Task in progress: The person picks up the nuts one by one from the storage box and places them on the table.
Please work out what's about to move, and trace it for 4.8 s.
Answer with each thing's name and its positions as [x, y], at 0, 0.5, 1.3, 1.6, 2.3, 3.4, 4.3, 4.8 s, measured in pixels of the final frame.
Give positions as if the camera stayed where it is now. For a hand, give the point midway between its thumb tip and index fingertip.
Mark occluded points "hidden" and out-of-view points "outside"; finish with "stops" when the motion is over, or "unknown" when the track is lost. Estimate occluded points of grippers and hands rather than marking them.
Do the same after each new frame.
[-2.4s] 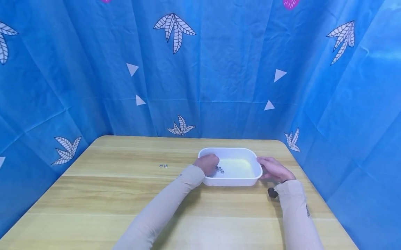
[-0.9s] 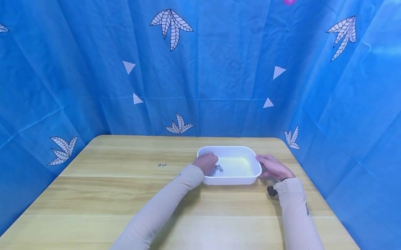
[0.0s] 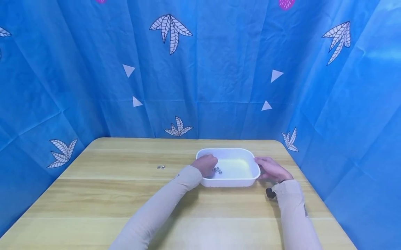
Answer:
small metal hex nut: hidden hidden hidden hidden hidden [201, 152] [187, 148] [175, 150]
left hand: [211, 170] [212, 171] [210, 169] [209, 167] [206, 165] [199, 156] [184, 151] [172, 153]

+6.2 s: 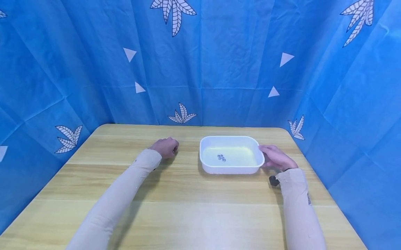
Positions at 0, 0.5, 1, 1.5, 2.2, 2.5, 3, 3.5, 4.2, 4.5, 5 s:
left hand: [170, 154] [172, 152] [171, 144] [179, 139] [193, 139] [200, 142] [213, 150] [217, 157] stops

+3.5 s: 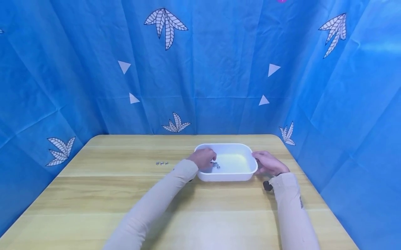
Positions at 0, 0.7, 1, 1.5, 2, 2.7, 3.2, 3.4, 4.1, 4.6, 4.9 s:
small metal hex nut: [213, 163] [213, 163] hidden hidden hidden hidden hidden hidden [203, 154] [200, 151] [196, 149]
left hand: [211, 164] [211, 165] [210, 165] [210, 166] [209, 166] [210, 166] [206, 165] [205, 163] [200, 158] [196, 155] [195, 154]

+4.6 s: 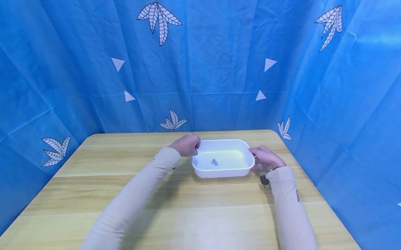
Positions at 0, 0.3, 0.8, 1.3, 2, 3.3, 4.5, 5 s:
small metal hex nut: [197, 148] [194, 147] [187, 146] [179, 147] hidden hidden [168, 160] [168, 160]
left hand: [194, 153] [192, 152] [183, 151] [174, 152] [168, 157] [167, 160] [180, 135] [199, 142]

